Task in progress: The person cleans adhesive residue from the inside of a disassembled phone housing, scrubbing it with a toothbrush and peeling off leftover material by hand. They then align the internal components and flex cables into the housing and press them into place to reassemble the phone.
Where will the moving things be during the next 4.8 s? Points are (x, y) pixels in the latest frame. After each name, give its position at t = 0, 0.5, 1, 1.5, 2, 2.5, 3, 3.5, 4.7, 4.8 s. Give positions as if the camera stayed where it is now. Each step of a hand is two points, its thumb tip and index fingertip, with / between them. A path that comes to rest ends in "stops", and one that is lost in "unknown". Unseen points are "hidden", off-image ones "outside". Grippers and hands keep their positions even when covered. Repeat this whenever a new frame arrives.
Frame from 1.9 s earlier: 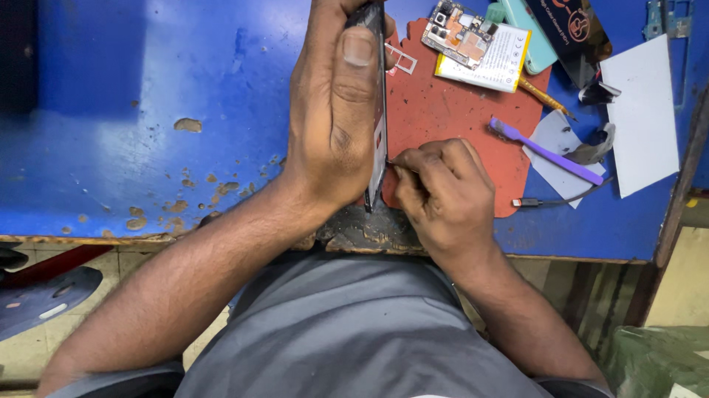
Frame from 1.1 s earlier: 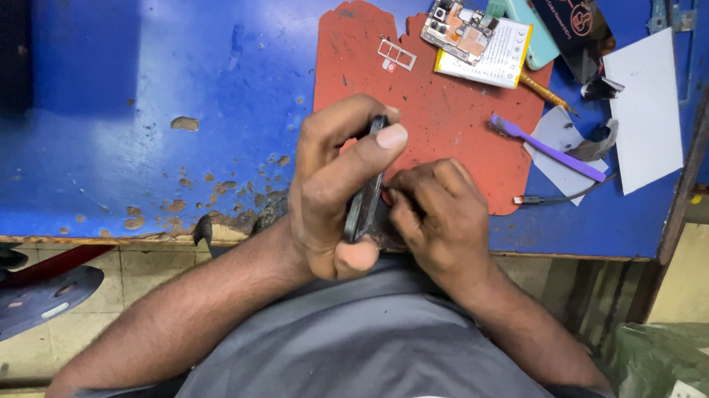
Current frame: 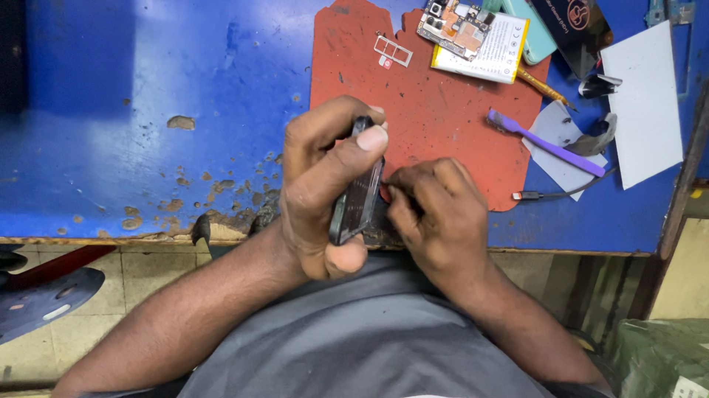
black phone housing frame: (359, 186) (380, 175) (420, 145) (429, 151) (421, 161) (417, 160) (406, 148) (400, 151) (428, 185) (420, 182)
small metal scraper blade: (385, 184) (394, 182) (402, 180) (411, 179) (415, 160) (407, 186) (417, 150) (412, 154) (425, 167) (426, 168)
left hand: (342, 264)/(367, 140) (382, 264)/(408, 124) (415, 235)/(434, 129) (434, 242)/(460, 118) (426, 248)/(437, 126) (419, 247)/(437, 128) (404, 232)/(416, 119) (401, 236)/(414, 125) (423, 312)/(434, 256) (435, 267)/(430, 215)
right hand: (393, 188)/(397, 180) (412, 179)/(418, 173) (427, 153)/(432, 141) (418, 189)/(423, 172) (425, 170)/(429, 155) (420, 195)/(421, 181) (429, 159)/(432, 146) (422, 162)/(426, 150) (427, 188)/(431, 181) (435, 174)/(438, 167)

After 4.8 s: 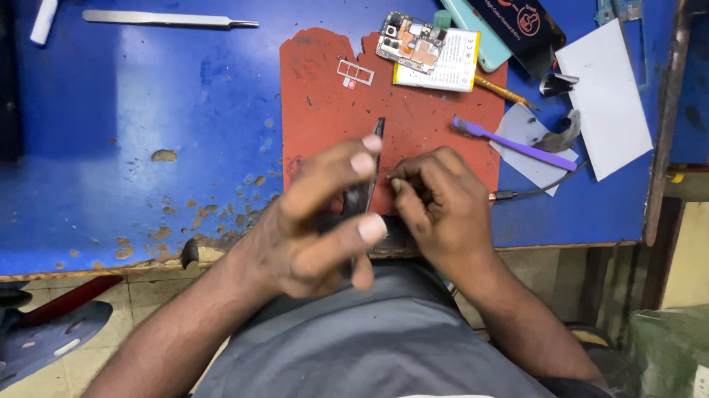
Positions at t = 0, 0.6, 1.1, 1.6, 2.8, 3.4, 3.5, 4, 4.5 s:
black phone housing frame: (363, 193) (348, 184) (353, 203) (364, 186) (364, 210) (332, 189) (310, 179) (319, 148) (163, 68)
small metal scraper blade: (389, 178) (379, 179) (378, 183) (399, 148) (383, 193) (398, 190) (408, 199) (408, 199) hidden
purple toothbrush: (514, 145) (514, 145) (514, 145) (514, 145) (514, 145) (514, 145) (514, 145) (425, 159) (364, 191)
left hand: (388, 270)/(369, 223) (360, 259)/(347, 186) (376, 270)/(359, 248) (372, 242)/(355, 266) (356, 268)/(354, 295) (353, 254)/(292, 223) (335, 255)/(252, 181) (228, 171)/(281, 27) outside
right hand: (398, 183)/(400, 177) (389, 183)/(390, 171) (388, 188)/(389, 175) (409, 157)/(410, 146) (389, 197)/(393, 189) (413, 199)/(414, 186) (463, 174)/(462, 158) (445, 181)/(455, 162) (373, 218)/(378, 211)

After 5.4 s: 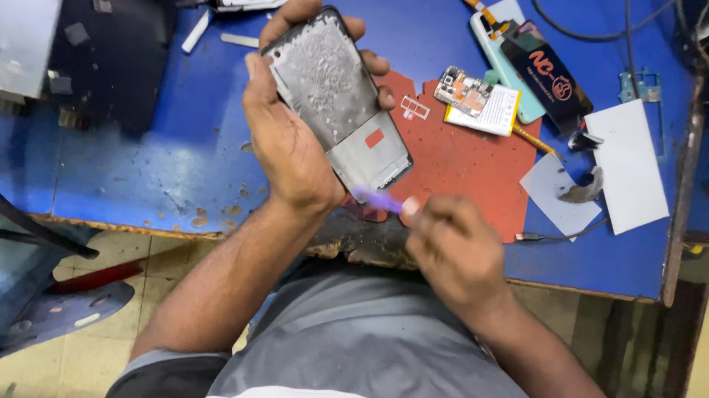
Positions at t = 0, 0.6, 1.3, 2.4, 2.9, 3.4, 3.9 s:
black phone housing frame: (337, 102) (381, 146) (386, 153) (397, 160) (344, 115) (383, 161) (426, 199)
purple toothbrush: (415, 213) (420, 145) (401, 170) (427, 157) (439, 196) (534, 196) (558, 205)
left hand: (245, 57)/(311, 35) (305, 89)/(392, 50) (318, 105)/(401, 69) (333, 112)/(407, 76) (264, 70)/(345, 25) (299, 62)/(399, 26) (380, 117)/(468, 106)
right hand: (420, 213)/(433, 214) (425, 162)/(431, 155) (408, 173)/(415, 162) (425, 174)/(430, 164) (447, 207)/(451, 195) (534, 200)/(548, 192) (401, 258)/(394, 163)

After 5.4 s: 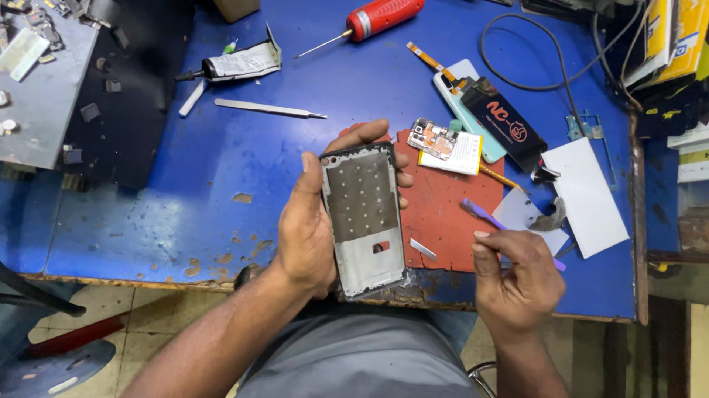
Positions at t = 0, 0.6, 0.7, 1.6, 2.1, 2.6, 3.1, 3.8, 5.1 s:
black phone housing frame: (363, 219) (388, 278) (418, 318) (356, 90) (343, 134) (380, 145) (389, 147) (390, 157) (378, 136)
phone motherboard with copper shielding: (432, 138) (432, 138) (432, 138) (432, 138) (434, 136) (473, 115) (548, 115) (457, 164) (472, 165)
left hand: (301, 154)/(383, 131) (324, 222)/(445, 199) (383, 259)/(511, 228) (300, 2)/(371, 0) (354, 66)/(372, 40) (394, 132)/(384, 59) (400, 135)/(399, 87) (408, 142)/(409, 113) (388, 125)/(400, 86)
right hand: (477, 248)/(489, 252) (449, 245)/(457, 245) (454, 239)/(460, 235) (485, 197)/(495, 180) (439, 144)/(441, 115) (469, 122)/(483, 91) (572, 110)/(537, 96) (473, 146)/(473, 128) (490, 146)/(479, 124)

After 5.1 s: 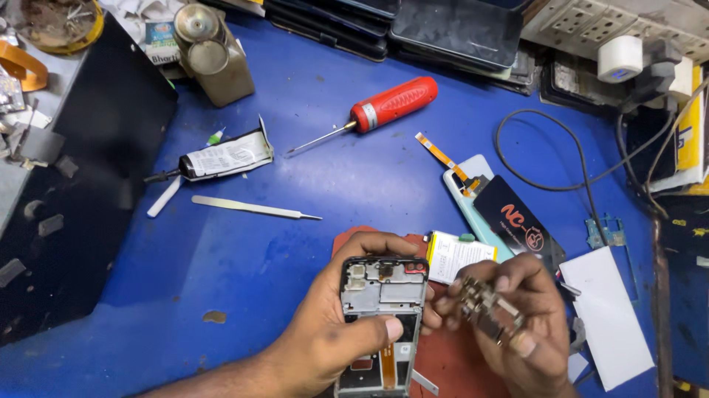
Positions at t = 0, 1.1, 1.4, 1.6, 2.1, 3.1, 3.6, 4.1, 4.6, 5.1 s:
black phone housing frame: (381, 332) (377, 319) (378, 315) (378, 317) (384, 314) (384, 322) (380, 321) (378, 324) (376, 325) (376, 329)
phone motherboard with copper shielding: (489, 311) (508, 254) (513, 254) (491, 252) (461, 246) (461, 261) (402, 286) (402, 289) stops
left hand: (395, 328)/(412, 252) (392, 311)/(396, 250) (394, 308)/(396, 253) (395, 309)/(398, 253) (402, 306)/(420, 255) (398, 318)/(415, 262) (397, 318)/(412, 267) (397, 323)/(416, 264) (394, 322)/(417, 267) (392, 329)/(420, 272)
right hand: (520, 332)/(504, 285) (541, 266)/(502, 237) (537, 271)/(509, 239) (516, 260)/(501, 248) (491, 253)/(473, 233) (491, 285)/(477, 258) (407, 315)/(408, 296) (405, 318)/(406, 301) (400, 322)/(401, 302) (408, 331)/(400, 303)

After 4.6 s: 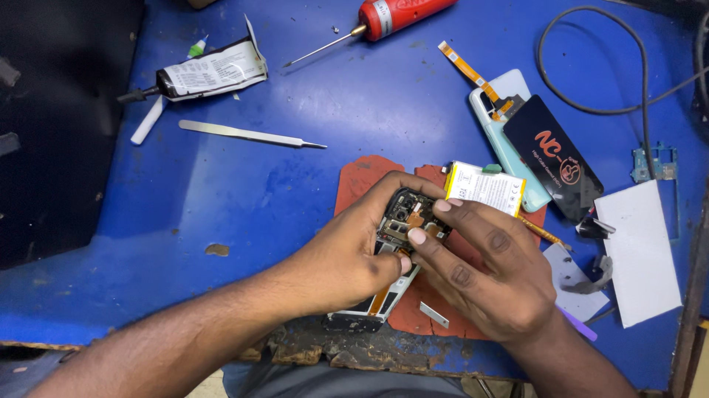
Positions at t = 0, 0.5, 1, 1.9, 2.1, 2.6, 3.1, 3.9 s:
black phone housing frame: (385, 260) (385, 265) (387, 265) (387, 264) (391, 258) (410, 265) (419, 274) (416, 279)
phone motherboard with copper shielding: (413, 222) (414, 226) (416, 226) (412, 224) (417, 220) (428, 230) (436, 241) (429, 250)
left hand: (406, 258)/(434, 197) (403, 265)/(439, 202) (400, 265)/(439, 208) (402, 264)/(431, 216) (402, 263)/(436, 207) (429, 267)/(445, 213) (432, 260)/(450, 222) (443, 264)/(450, 232)
right hand: (413, 258)/(415, 235) (421, 267)/(413, 237) (430, 257)/(417, 234) (426, 268)/(413, 239) (416, 264)/(412, 235) (433, 267)/(430, 244) (456, 265)/(459, 250) (470, 246)/(468, 228)

